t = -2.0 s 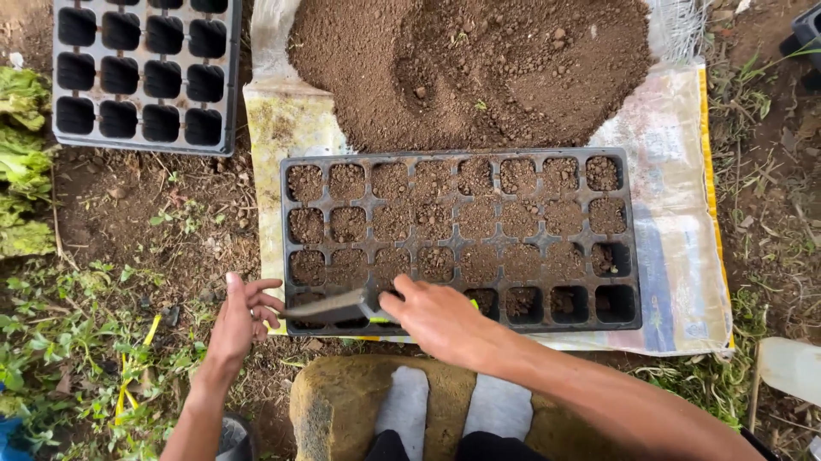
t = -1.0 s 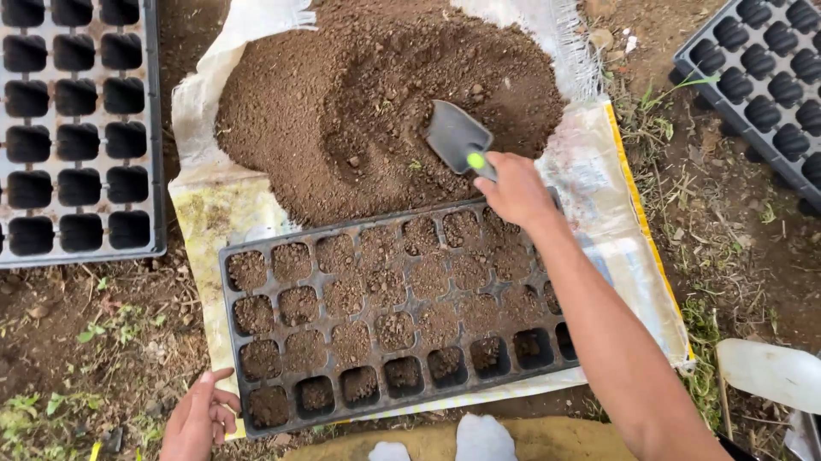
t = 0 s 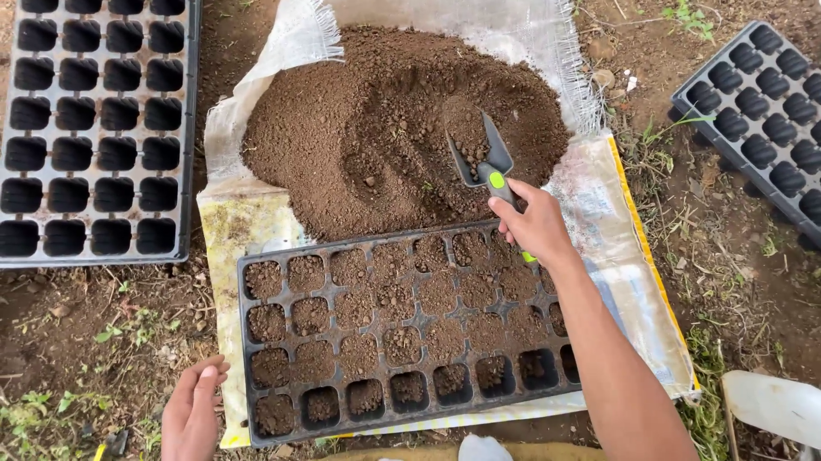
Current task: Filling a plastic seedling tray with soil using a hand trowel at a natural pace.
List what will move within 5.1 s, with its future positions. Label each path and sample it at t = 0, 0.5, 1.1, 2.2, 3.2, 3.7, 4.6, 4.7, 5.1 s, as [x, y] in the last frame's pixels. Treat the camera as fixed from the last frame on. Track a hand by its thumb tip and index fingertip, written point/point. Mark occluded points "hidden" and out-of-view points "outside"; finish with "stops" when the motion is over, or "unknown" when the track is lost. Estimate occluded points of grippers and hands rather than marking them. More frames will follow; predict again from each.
gray hand trowel with green-accented handle: [491, 172] [463, 199] [393, 366] [451, 257] [462, 194] [464, 199] [390, 324] [394, 321] [419, 337]
left hand: [207, 375]/[223, 365] [228, 376]/[238, 362] [229, 365]/[242, 357] [305, 390]/[230, 349] [322, 399]/[244, 350] [330, 407]/[250, 347] [316, 373]/[251, 342] stops
right hand: [494, 206]/[499, 182] [473, 232]/[464, 214] [425, 371]/[420, 358] [481, 276]/[486, 271] [474, 223]/[476, 206] [475, 230]/[473, 209] [418, 323]/[405, 310] [422, 320]/[410, 307] [450, 335]/[438, 325]

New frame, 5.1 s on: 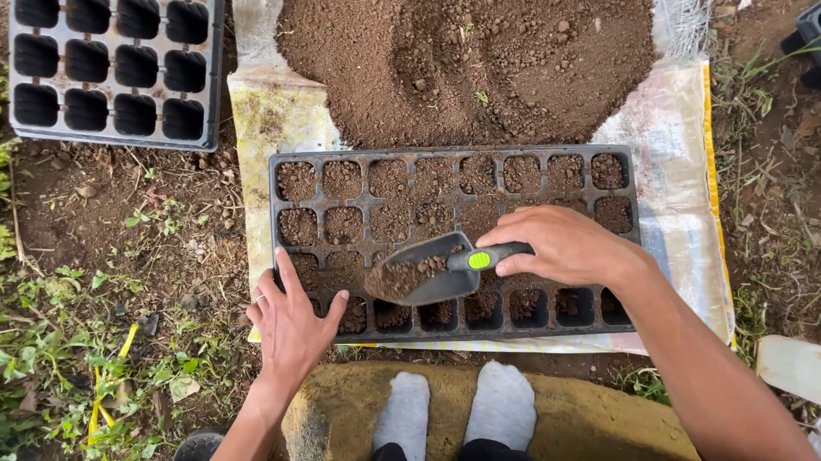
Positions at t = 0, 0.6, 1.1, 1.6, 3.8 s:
gray hand trowel with green-accented handle: [462, 262] [441, 288] [524, 225] [529, 244] [545, 77]
left hand: [343, 292]/[280, 250] [342, 298]/[279, 251] [343, 298]/[279, 250] [364, 314]/[354, 305] [223, 333]/[228, 339]
right hand: [498, 265]/[483, 252] [495, 307]/[504, 303] [570, 244]/[554, 232] [569, 263]/[556, 242] [552, 103]/[553, 101]

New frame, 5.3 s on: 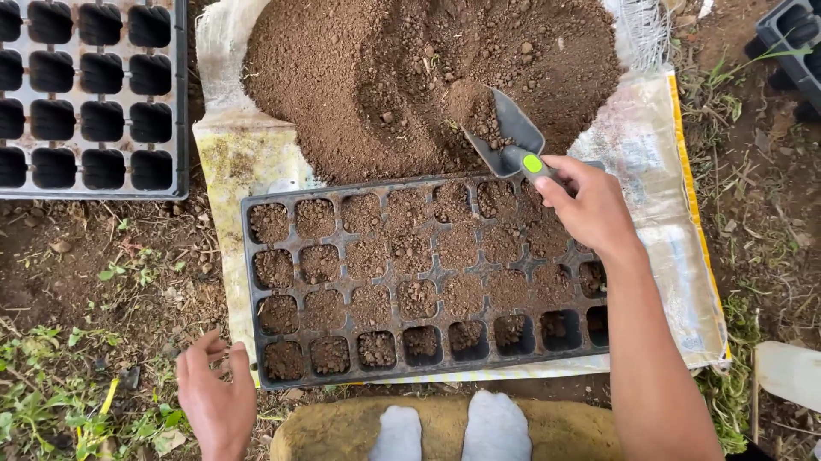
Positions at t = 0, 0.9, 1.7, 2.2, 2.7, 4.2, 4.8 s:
gray hand trowel with green-accented handle: [520, 154] [490, 155] [430, 325] [393, 337] [399, 336] [442, 335] [446, 336]
left hand: [238, 349]/[217, 337] [270, 370]/[254, 351] [276, 374]/[252, 355] [313, 369]/[251, 353] [328, 373]/[259, 349] [331, 350]/[282, 316] [339, 354]/[291, 315]
right hand: [543, 188]/[537, 164] [513, 193]/[511, 157] [463, 324]/[455, 313] [435, 337]/[428, 321] [444, 337]/[435, 325] [494, 339]/[472, 313] [495, 347]/[467, 314]

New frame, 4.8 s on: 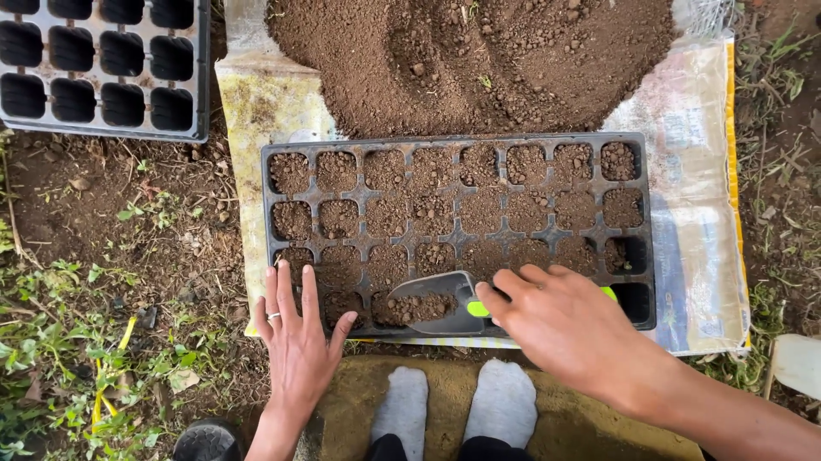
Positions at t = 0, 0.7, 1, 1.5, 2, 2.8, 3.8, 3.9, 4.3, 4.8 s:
gray hand trowel with green-accented handle: [466, 303] [464, 304] [469, 295] [479, 298] [512, 300] [509, 298] [536, 164] [522, 164] [470, 149] [496, 227]
left hand: [352, 312]/[305, 269] [363, 320]/[343, 281] [366, 327]/[350, 289] [380, 334]/[371, 297] [379, 339]/[380, 300] [371, 335]/[361, 290] [379, 329]/[348, 269] [374, 324]/[344, 266] [364, 315]/[331, 265] [362, 313]/[326, 265]
right hand: [518, 320]/[491, 283] [500, 321]/[489, 292] [503, 318]/[492, 295] [517, 308]/[504, 292] [552, 310]/[529, 290] [576, 322]/[545, 283] [570, 189]/[563, 166] [554, 194]/[548, 158] [501, 169]/[490, 142] [534, 241]/[515, 219]

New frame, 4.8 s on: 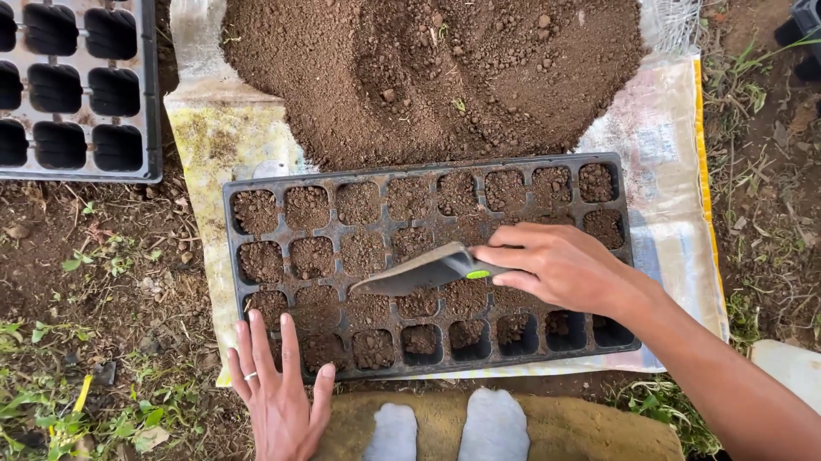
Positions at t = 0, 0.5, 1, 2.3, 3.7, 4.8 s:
gray hand trowel with green-accented handle: [459, 262] [386, 191] [418, 287] [386, 291] [298, 280] [411, 234]
left hand: [329, 366]/[286, 317] [319, 367]/[272, 320] [306, 369]/[257, 326] [295, 367]/[257, 330] [271, 378]/[227, 349] [227, 306]/[220, 309]
right hand: [498, 275]/[477, 253] [424, 204]/[418, 187] [458, 302]/[442, 278] [426, 301]/[416, 281] [359, 298]/[333, 262] [441, 265]/[432, 226]

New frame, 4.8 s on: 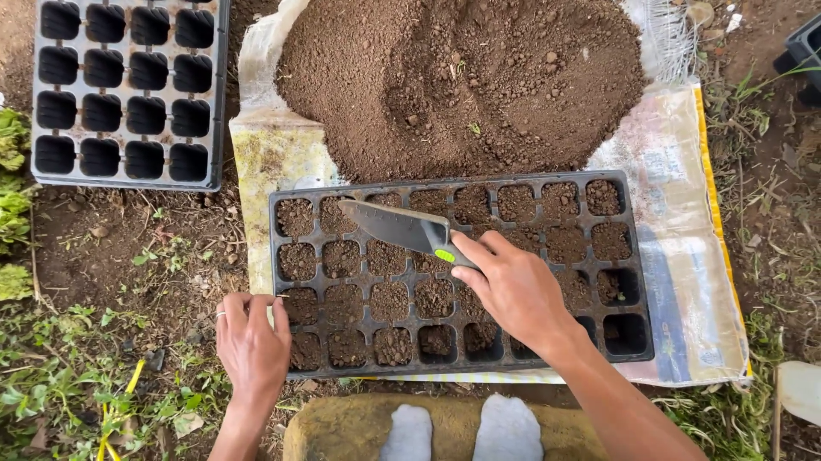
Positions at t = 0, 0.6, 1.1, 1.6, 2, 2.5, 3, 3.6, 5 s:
gray hand trowel with green-accented handle: [435, 239] [437, 238] [596, 132] [554, 92] [558, 99] [564, 128] [549, 253] [521, 312] [483, 318]
left hand: [273, 300]/[267, 302] [277, 299]/[268, 299] [195, 300]/[180, 295] [294, 322]/[273, 301] [300, 331]/[279, 302] [303, 332]/[278, 299] [312, 327]/[289, 297] [316, 328]/[285, 302] [313, 337]/[286, 305]
right hand: [459, 267]/[453, 233] [459, 268]/[455, 234] [601, 180]/[604, 160] [567, 132]/[574, 104] [569, 137]/[561, 110] [585, 165]/[568, 138] [586, 278]/[569, 263] [563, 333]/[543, 304] [525, 328]/[502, 310]

